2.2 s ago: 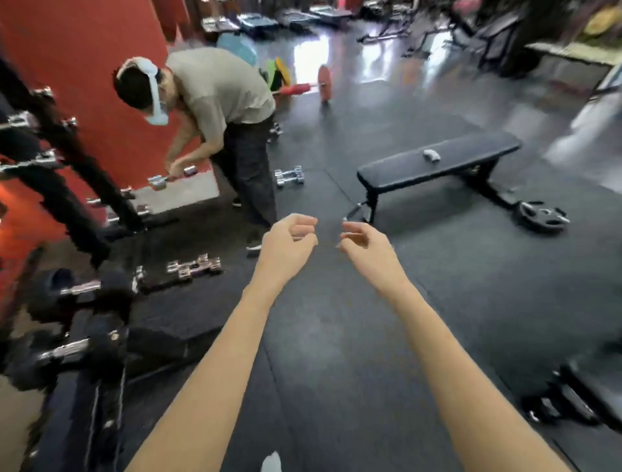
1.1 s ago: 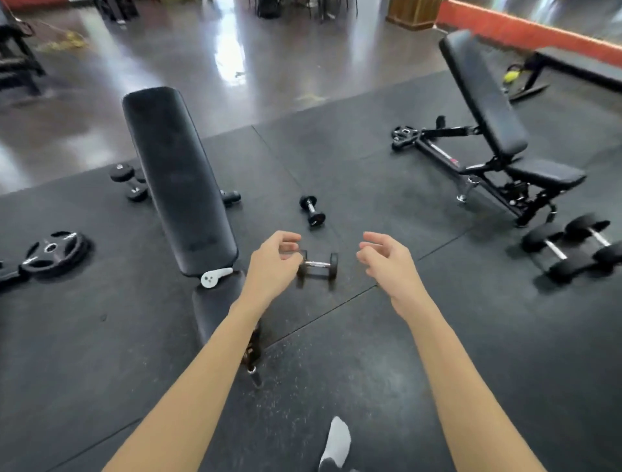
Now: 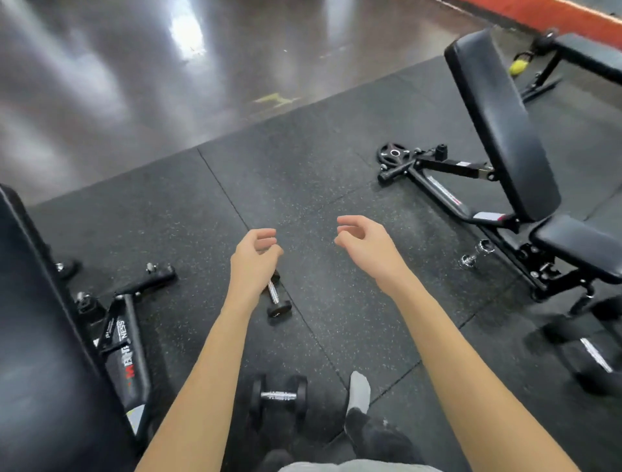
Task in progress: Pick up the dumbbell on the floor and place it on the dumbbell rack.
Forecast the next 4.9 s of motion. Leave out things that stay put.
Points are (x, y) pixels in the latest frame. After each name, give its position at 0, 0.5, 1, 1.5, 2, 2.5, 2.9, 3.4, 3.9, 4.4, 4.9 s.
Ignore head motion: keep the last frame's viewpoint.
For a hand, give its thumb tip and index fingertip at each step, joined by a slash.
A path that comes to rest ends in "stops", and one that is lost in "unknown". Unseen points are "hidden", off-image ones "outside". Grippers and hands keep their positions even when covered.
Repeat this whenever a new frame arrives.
small black dumbbell with chrome handle: (274, 294) (274, 294) (274, 294) (274, 294) (273, 295) (268, 290) (241, 281) (137, 251) hidden hidden hidden
left hand: (278, 249)/(278, 232) (238, 201)/(234, 196) (223, 226)/(218, 228) (260, 280)/(256, 289) (278, 304)/(275, 313) (276, 300)/(270, 306) (248, 293)/(241, 301) (156, 266)/(132, 295) unknown
right hand: (338, 236)/(335, 218) (270, 180)/(262, 174) (234, 198)/(227, 198) (255, 256)/(252, 255) (269, 281)/(266, 281) (267, 273)/(259, 279) (245, 261)/(237, 264) (148, 220)/(131, 220) unknown

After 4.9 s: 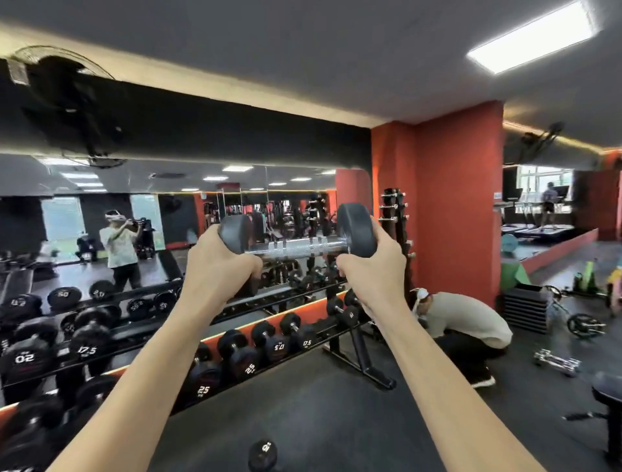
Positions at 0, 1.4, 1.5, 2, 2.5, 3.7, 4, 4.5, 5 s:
small black dumbbell with chrome handle: (296, 247) (291, 240) (290, 241) (283, 250) (279, 259) (274, 275) (276, 273) (280, 266) hidden
left hand: (259, 269)/(245, 241) (281, 247)/(278, 243) (280, 248)/(277, 244) (276, 254)/(273, 255) (272, 264)/(271, 262) (273, 278)/(275, 277) (276, 275)/(276, 273) (311, 267)/(314, 266) (368, 275)/(372, 272)
right hand: (343, 264)/(349, 214) (302, 244)/(301, 238) (300, 245)/(298, 240) (292, 254)/(291, 251) (285, 266)/(288, 264) (279, 285)/(281, 286) (282, 282)/(284, 283) (316, 271)/(319, 269) (370, 276)/(377, 273)

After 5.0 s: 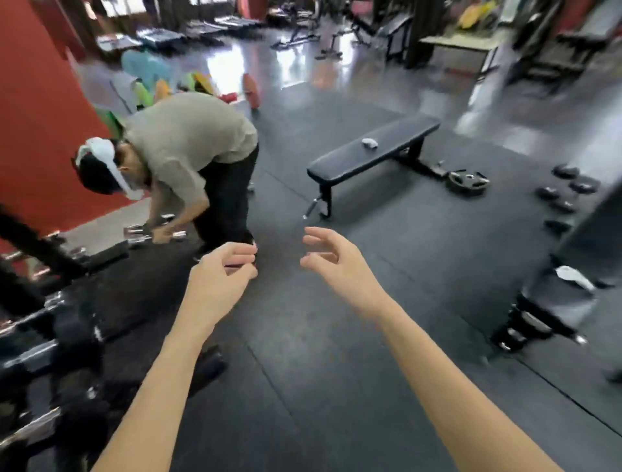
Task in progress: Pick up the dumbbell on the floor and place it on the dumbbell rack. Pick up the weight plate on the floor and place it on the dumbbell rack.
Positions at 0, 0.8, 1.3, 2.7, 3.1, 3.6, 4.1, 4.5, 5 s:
black 7.5 kg dumbbell: (574, 195) (574, 195) (574, 195) (574, 195) (574, 195) (569, 192) (563, 198) (566, 197) (583, 177)
left hand: (253, 268)/(261, 249) (474, 133)/(489, 124) (532, 98)/(544, 90) outside (620, 129)/(621, 130) (586, 173)/(571, 180) (580, 178)/(570, 184) (592, 174)/(580, 181) (615, 153)/(601, 161)
right hand: (304, 260)/(303, 233) (507, 147)/(521, 128) (562, 103)/(572, 89) outside outside (597, 177)/(595, 184) (592, 185)/(586, 185) (598, 186)/(588, 192) (621, 162)/(603, 170)

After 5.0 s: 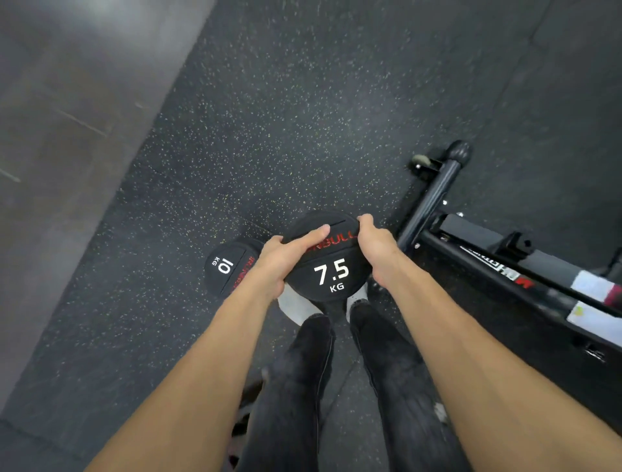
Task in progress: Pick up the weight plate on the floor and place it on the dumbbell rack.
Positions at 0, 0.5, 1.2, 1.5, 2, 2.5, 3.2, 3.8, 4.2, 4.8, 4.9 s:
black 7.5 kg dumbbell: (327, 257) (482, 370) hidden hidden hidden hidden hidden hidden hidden hidden hidden
left hand: (331, 231)/(308, 239) outside/(551, 377) unknown
right hand: (363, 214)/(352, 239) outside/(576, 386) unknown

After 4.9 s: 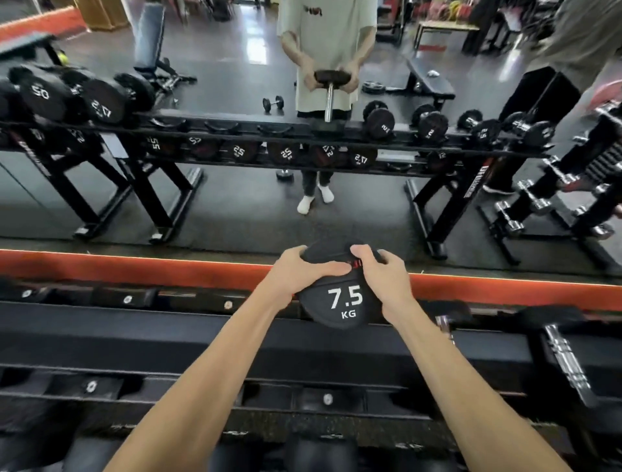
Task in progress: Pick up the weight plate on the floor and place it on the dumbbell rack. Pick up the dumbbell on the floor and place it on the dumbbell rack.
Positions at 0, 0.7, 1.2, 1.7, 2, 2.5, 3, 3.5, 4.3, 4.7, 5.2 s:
black 7.5 kg dumbbell: (340, 286) (341, 303) (337, 322) (333, 340) (332, 344) (335, 350) stops
left hand: (351, 268)/(335, 258) (351, 305)/(330, 283) (351, 399)/(331, 363) (329, 434)/(326, 394) (328, 425)/(324, 391) outside unknown
right hand: (353, 245)/(356, 260) (346, 304)/(355, 285) (352, 408)/(357, 361) (352, 434)/(346, 395) (341, 435)/(336, 393) outside/(208, 464) unknown

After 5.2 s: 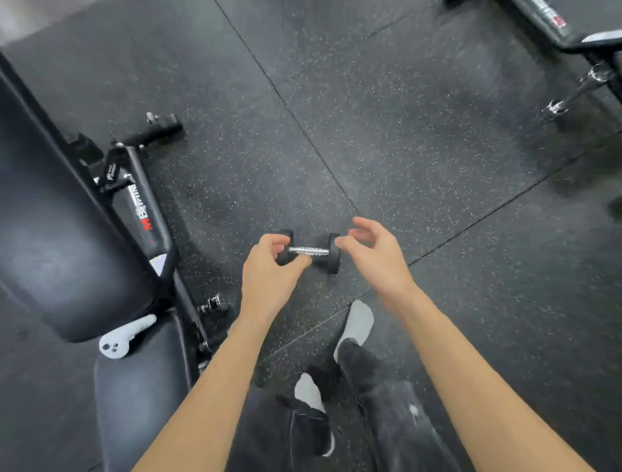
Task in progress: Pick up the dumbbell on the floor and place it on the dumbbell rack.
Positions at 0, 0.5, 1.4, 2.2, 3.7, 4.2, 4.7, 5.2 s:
medium black dumbbell with chrome handle: (309, 251) (309, 251) (309, 252) (427, 107) hidden hidden hidden hidden
left hand: (309, 257)/(292, 239) (310, 223)/(301, 217) (293, 254)/(284, 246) (379, 112)/(368, 84) unknown
right hand: (340, 235)/(352, 215) (329, 216)/(344, 214) (326, 259)/(331, 252) (483, 138)/(506, 122) unknown

